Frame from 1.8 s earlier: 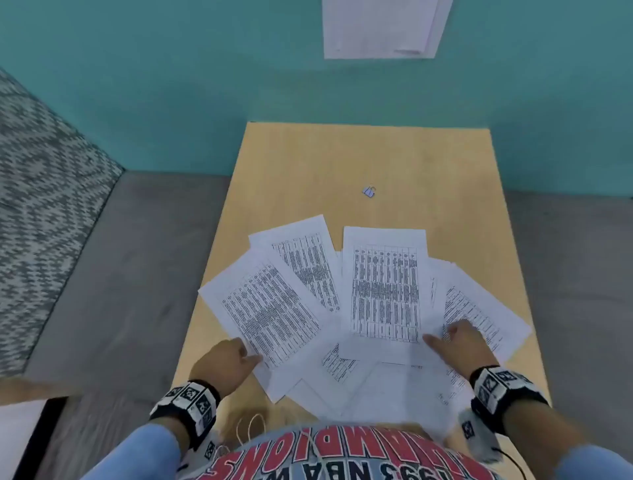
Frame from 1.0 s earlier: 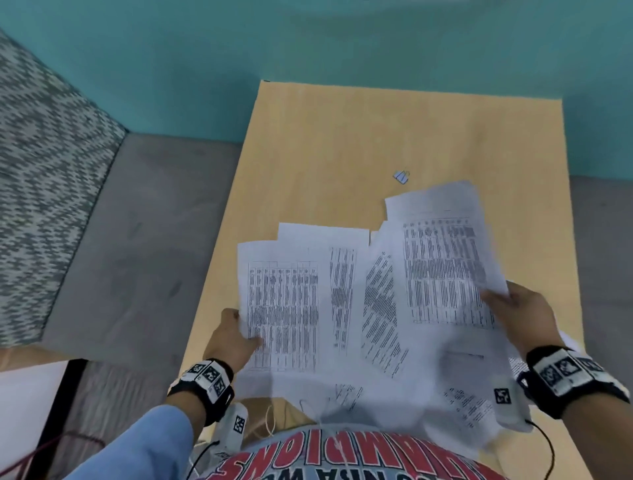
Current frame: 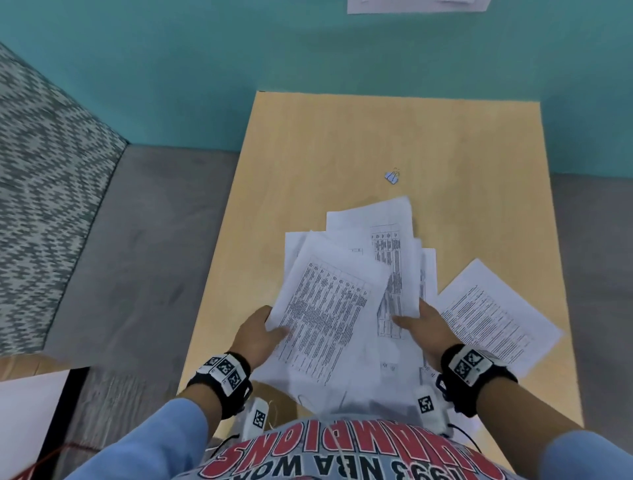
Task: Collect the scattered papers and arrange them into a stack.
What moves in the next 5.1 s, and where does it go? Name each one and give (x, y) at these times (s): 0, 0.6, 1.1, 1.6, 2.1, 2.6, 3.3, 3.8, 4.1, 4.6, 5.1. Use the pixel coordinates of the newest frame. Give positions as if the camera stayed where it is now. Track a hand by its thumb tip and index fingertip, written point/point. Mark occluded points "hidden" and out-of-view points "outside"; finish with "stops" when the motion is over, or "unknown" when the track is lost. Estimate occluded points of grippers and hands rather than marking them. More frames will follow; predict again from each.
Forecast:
stack of printed white papers: (341, 312) (344, 297) (390, 285) (384, 292) (388, 294) (395, 317) (383, 296) (381, 295) (384, 290) (393, 301) (412, 300)
left hand: (290, 326)/(283, 321) (302, 319)/(283, 292) (335, 304)/(335, 280) (335, 300)/(336, 294) (330, 290)/(332, 277) (335, 303)/(372, 293) (316, 314)/(317, 310) (305, 311)/(309, 303) (305, 299)/(304, 285) (345, 312)/(333, 273) (351, 292)/(320, 304)
right hand: (392, 312)/(395, 297) (388, 304)/(387, 290) (435, 316)/(441, 316) (430, 314)/(433, 307) (447, 303)/(454, 303) (444, 319)/(410, 288) (455, 326)/(457, 314) (454, 322)/(454, 316) (461, 311)/(464, 304) (456, 312)/(453, 310) (508, 291)/(538, 267)

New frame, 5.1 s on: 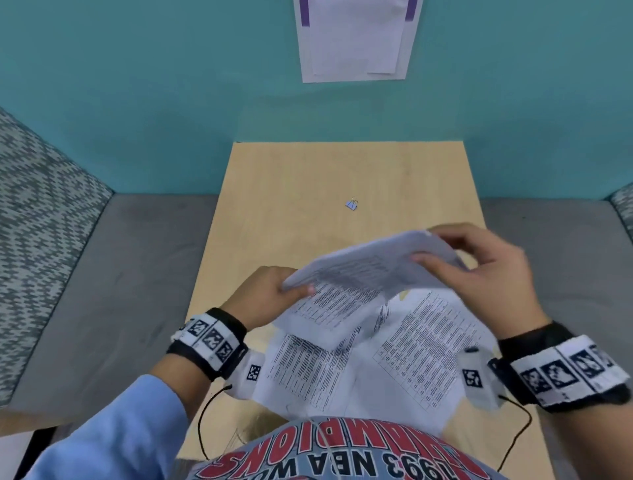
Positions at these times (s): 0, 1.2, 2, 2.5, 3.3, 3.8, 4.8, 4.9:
stack of printed white papers: (356, 282) (319, 276) (257, 293) (238, 333) (225, 338) (228, 338) (228, 347) (228, 346)
left hand: (313, 289)/(287, 300) (303, 282)/(282, 300) (243, 303)/(238, 294) (217, 331)/(213, 333) (201, 338)/(200, 340) (204, 338)/(202, 338) (203, 344)/(201, 344) (203, 343)/(201, 345)
right hand: (414, 260)/(427, 238) (444, 339)/(469, 357) (456, 348)/(462, 342) (367, 332)/(383, 319) (371, 315)/(378, 313) (382, 319)/(383, 317) (372, 330)/(373, 328) (368, 318)/(372, 316)

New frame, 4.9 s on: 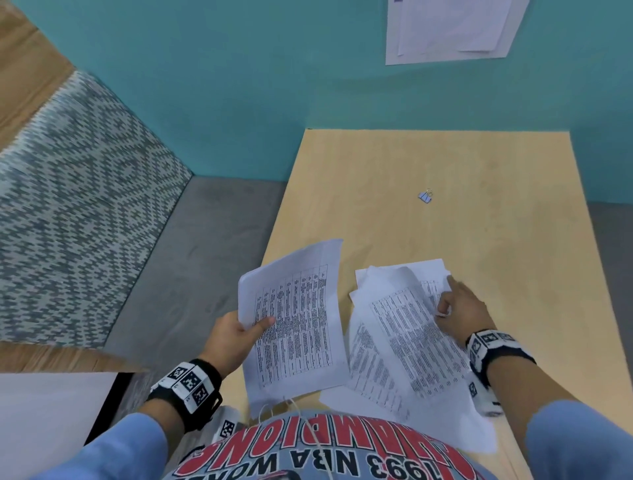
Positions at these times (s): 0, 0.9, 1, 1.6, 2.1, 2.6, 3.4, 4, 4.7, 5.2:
stack of printed white papers: (294, 325) (297, 314) (299, 312) (452, 325) (461, 305) (450, 294) (446, 266) (455, 269) (437, 288) (437, 302)
left hand: (272, 318)/(269, 319) (278, 307)/(275, 306) (279, 304)/(279, 303) (358, 276)/(339, 291) (406, 293)/(407, 275) (406, 294)/(396, 300) (376, 264)/(381, 250) (356, 262)/(349, 241) (362, 289)/(364, 276) (356, 299)/(356, 287)
right hand: (438, 319)/(444, 317) (461, 341)/(470, 332) (475, 346)/(489, 328) (563, 311)/(554, 292) (510, 315)/(504, 282) (491, 309)/(492, 297) (565, 300)/(544, 279) (566, 294)/(557, 275) (512, 314)/(515, 300) (527, 323)/(516, 318)

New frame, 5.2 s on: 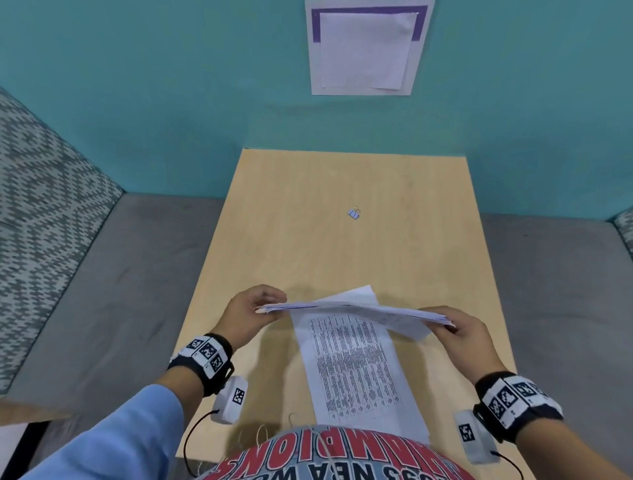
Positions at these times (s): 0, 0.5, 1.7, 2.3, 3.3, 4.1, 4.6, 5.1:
stack of printed white papers: (356, 311) (355, 303) (332, 298) (206, 316) (358, 306) (378, 278) (372, 285) (368, 295)
left hand: (285, 314)/(284, 303) (283, 295)/(284, 295) (302, 292)/(298, 286) (182, 312)/(179, 308) (291, 270)/(300, 271) (312, 281)/(307, 264) (317, 284)/(315, 275) (316, 288)/(312, 273)
right hand: (429, 322)/(418, 319) (423, 308)/(427, 292) (359, 277)/(357, 275) (356, 368)/(377, 351) (402, 301)/(403, 281) (410, 308)/(411, 290) (404, 297)/(409, 288) (402, 301)/(407, 291)

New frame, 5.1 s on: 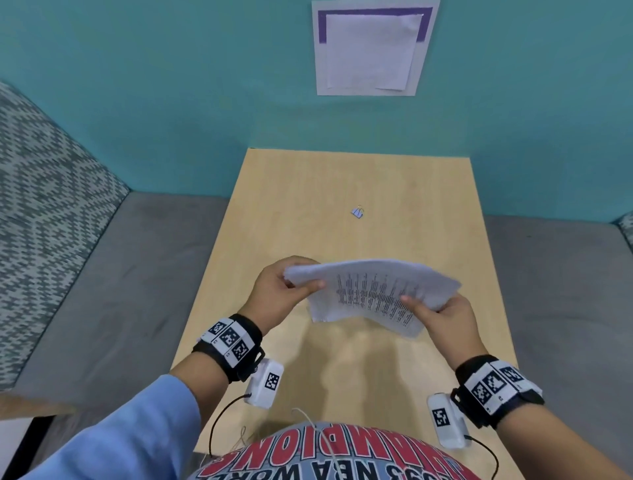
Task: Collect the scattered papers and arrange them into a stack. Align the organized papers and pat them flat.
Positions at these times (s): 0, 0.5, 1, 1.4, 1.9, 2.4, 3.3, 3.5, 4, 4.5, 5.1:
stack of printed white papers: (371, 291) (370, 302) (368, 264) (359, 272) (359, 270) (350, 277) (353, 304) (339, 323) (368, 284) (351, 285) (349, 280)
left hand: (320, 284)/(316, 268) (324, 275)/(336, 276) (295, 256)/(302, 246) (310, 287)/(307, 272) (302, 279)/(296, 269) (379, 309)/(402, 270) (310, 278)/(300, 285) (332, 280)/(320, 288) (318, 264)/(315, 268) (328, 267)/(324, 260) (294, 239)/(315, 250)
right hand: (405, 298)/(410, 287) (397, 291)/(383, 287) (437, 279)/(432, 266) (412, 297)/(414, 288) (414, 292)/(417, 287) (408, 299)/(402, 287) (356, 311)/(360, 271) (340, 297)/(344, 302) (403, 266)/(399, 266) (379, 274)/(378, 274) (377, 276)/(376, 267)

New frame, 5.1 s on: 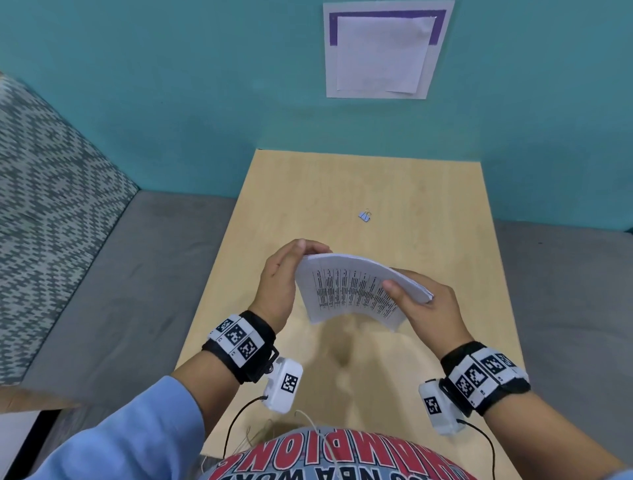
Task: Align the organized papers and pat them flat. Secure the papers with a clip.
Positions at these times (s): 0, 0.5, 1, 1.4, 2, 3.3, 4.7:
stack of printed white papers: (356, 287) (358, 293) (360, 307) (368, 287) (362, 277) (293, 303) (348, 308)
small light blue binder clip: (365, 216) (365, 216) (365, 216) hidden hidden (362, 207) (468, 295)
left hand: (301, 244)/(321, 256) (335, 280)/(334, 247) (335, 255)/(320, 272) (337, 297)/(337, 289) (332, 289)/(332, 282) (261, 290)/(240, 302) (307, 291)/(323, 312)
right hand: (385, 284)/(384, 275) (387, 284)/(383, 283) (401, 261)/(406, 282) (426, 228)/(418, 241) (393, 279)/(382, 274) (358, 209)/(371, 203) (444, 297)/(451, 274)

